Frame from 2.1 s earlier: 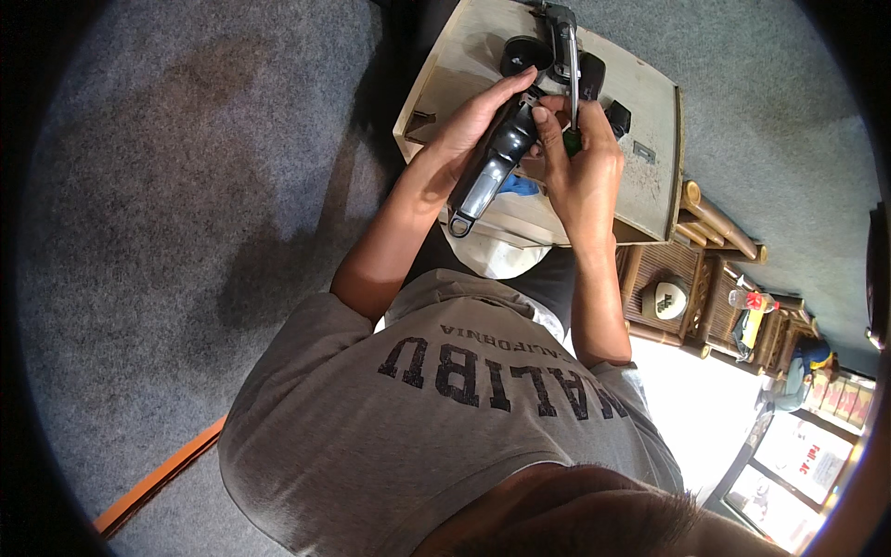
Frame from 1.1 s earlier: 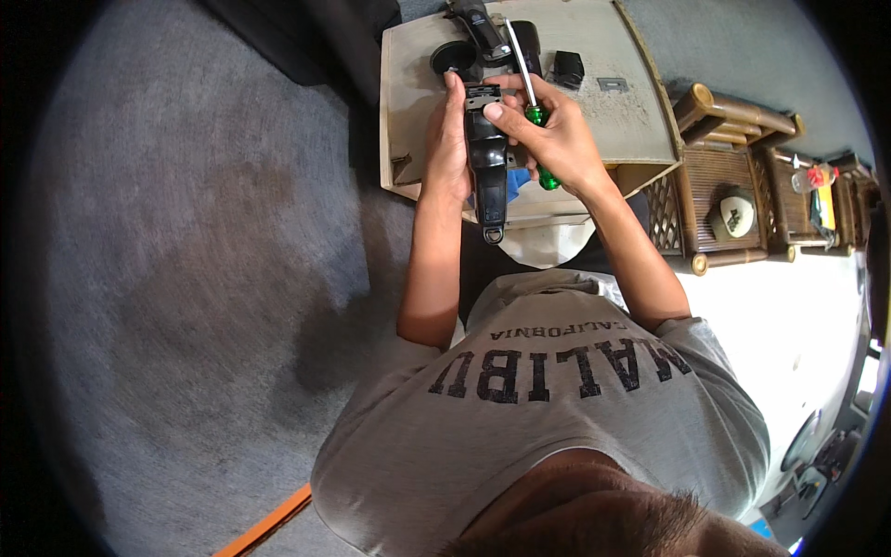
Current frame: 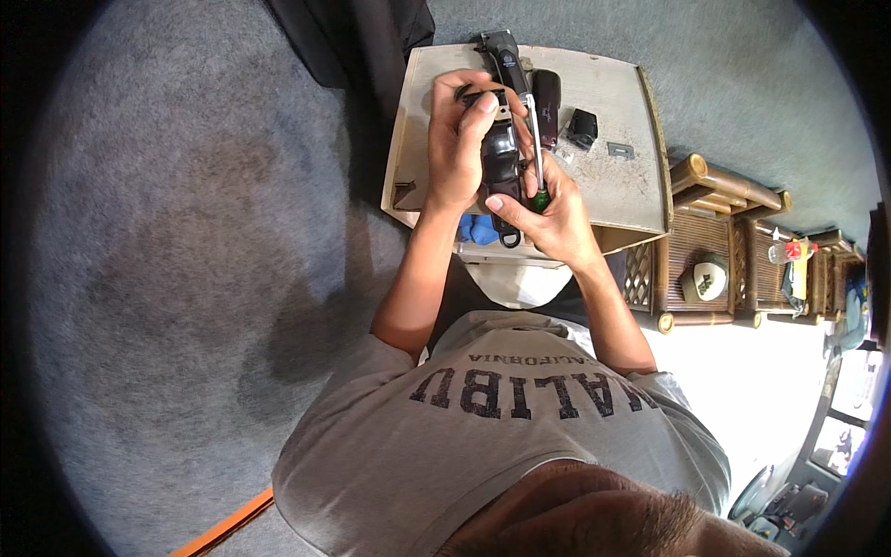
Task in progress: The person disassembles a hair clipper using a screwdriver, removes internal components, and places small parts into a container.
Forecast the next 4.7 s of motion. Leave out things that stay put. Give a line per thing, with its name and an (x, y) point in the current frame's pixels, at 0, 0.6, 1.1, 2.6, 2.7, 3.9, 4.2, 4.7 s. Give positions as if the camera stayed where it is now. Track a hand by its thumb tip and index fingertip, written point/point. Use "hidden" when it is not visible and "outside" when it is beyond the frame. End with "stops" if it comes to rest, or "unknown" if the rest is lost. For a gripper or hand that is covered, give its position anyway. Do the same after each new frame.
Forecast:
black hair clipper with hanging loop: (501, 159) (492, 154) (480, 159) (458, 164) stops
green-handled screwdriver: (539, 175) (536, 174) (541, 176) (642, 108) (640, 107) (616, 116) stops
round black parts container: (478, 97) (478, 97) (478, 97) (478, 97) (478, 97) (483, 116) (489, 126) (494, 130)
left hand: (484, 101)/(488, 81) (496, 140)/(490, 107) (501, 180)/(473, 117) (426, 108)/(451, 113) (424, 108)/(449, 114) (416, 113)/(438, 112) (417, 118)/(439, 113) (424, 120)/(444, 111)
right hand: (489, 205)/(530, 197) (489, 201)/(530, 190) (491, 205)/(529, 190) (635, 110)/(639, 102) (631, 110)/(637, 101) (500, 148)/(503, 139) (506, 158)/(509, 150) (505, 150)/(510, 144)

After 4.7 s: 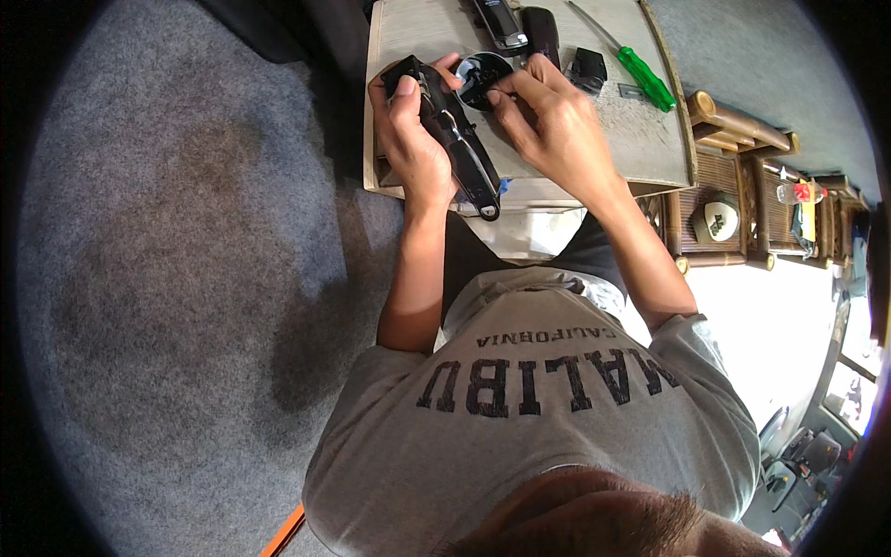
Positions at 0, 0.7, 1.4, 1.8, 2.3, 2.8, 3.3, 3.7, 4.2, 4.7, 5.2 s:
round black parts container: (483, 81) (483, 82) (483, 82) (488, 75) (487, 78) (491, 80) (493, 87) (490, 89) (483, 87) (470, 58) (470, 58)
left hand: (397, 81)/(421, 67) (406, 80)/(424, 66) (416, 75)/(422, 65) (416, 75)/(420, 65) (415, 74)/(420, 66) (413, 73)/(419, 67) (415, 75)/(421, 67) (416, 72)/(420, 66) (410, 65)/(420, 71) stops
right hand: (500, 103)/(505, 96) (502, 93)/(495, 81) (501, 85)/(500, 75) (515, 86)/(512, 80) (508, 89)/(516, 82) (513, 96)/(508, 87) (514, 113)/(499, 100) (512, 112)/(508, 112) (504, 116)/(499, 113) (493, 106)/(494, 104) (500, 100)/(494, 96)

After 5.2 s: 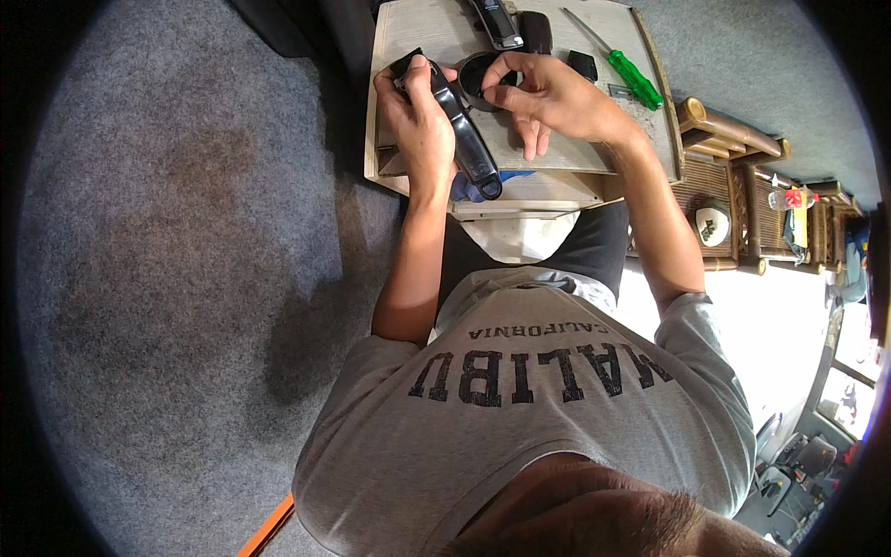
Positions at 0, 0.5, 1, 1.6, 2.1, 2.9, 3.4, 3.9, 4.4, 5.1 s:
black hair clipper with hanging loop: (457, 120) (455, 122) (450, 122) (450, 127) (484, 139) (479, 138) (444, 122) (432, 126) (465, 135) (472, 137)
round black parts container: (480, 79) (480, 79) (480, 79) (480, 79) (480, 79) (480, 79) (469, 62) (498, 73) (529, 112) (529, 109)
left hand: (414, 60)/(420, 68) (413, 60)/(419, 65) (405, 65)/(413, 65) (405, 73)/(415, 69) (496, 91)/(490, 75) (477, 90)/(479, 68) (395, 71)/(410, 70) (368, 79)/(408, 63) (451, 70)/(473, 73) (463, 72)/(481, 73)
right hand: (495, 97)/(489, 94) (502, 71)/(496, 68) (505, 47)/(498, 46) (507, 94)/(505, 87) (533, 84)/(521, 79) (533, 88)/(527, 78) (483, 55)/(484, 43) (522, 110)/(522, 95) (548, 146)/(550, 127) (549, 145)/(554, 115)

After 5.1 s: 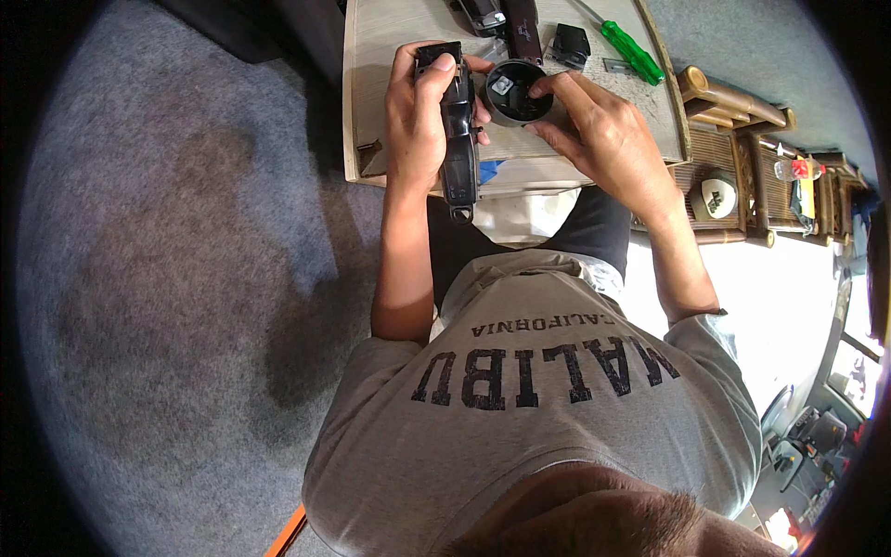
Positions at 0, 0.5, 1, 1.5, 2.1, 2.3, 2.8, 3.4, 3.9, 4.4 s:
round black parts container: (518, 92) (515, 90) (519, 97) (521, 114) (525, 126) (525, 126) (518, 122) (505, 113) stops
left hand: (439, 58)/(462, 57) (444, 55)/(462, 59) (450, 54)/(462, 59) (457, 56)/(462, 58) (459, 57)/(461, 58) (460, 57)/(462, 58) (459, 57)/(463, 58) (456, 56)/(459, 58) (450, 56)/(455, 59) (432, 57)/(444, 52)
right hand: (543, 129)/(546, 97) (540, 128)/(543, 95) (530, 129)/(543, 96) (551, 111)/(551, 103) (550, 100)/(544, 100) (551, 98)/(546, 98) (536, 89)/(543, 91) (515, 78)/(503, 71) (513, 72)/(506, 67) (499, 47)/(495, 28)

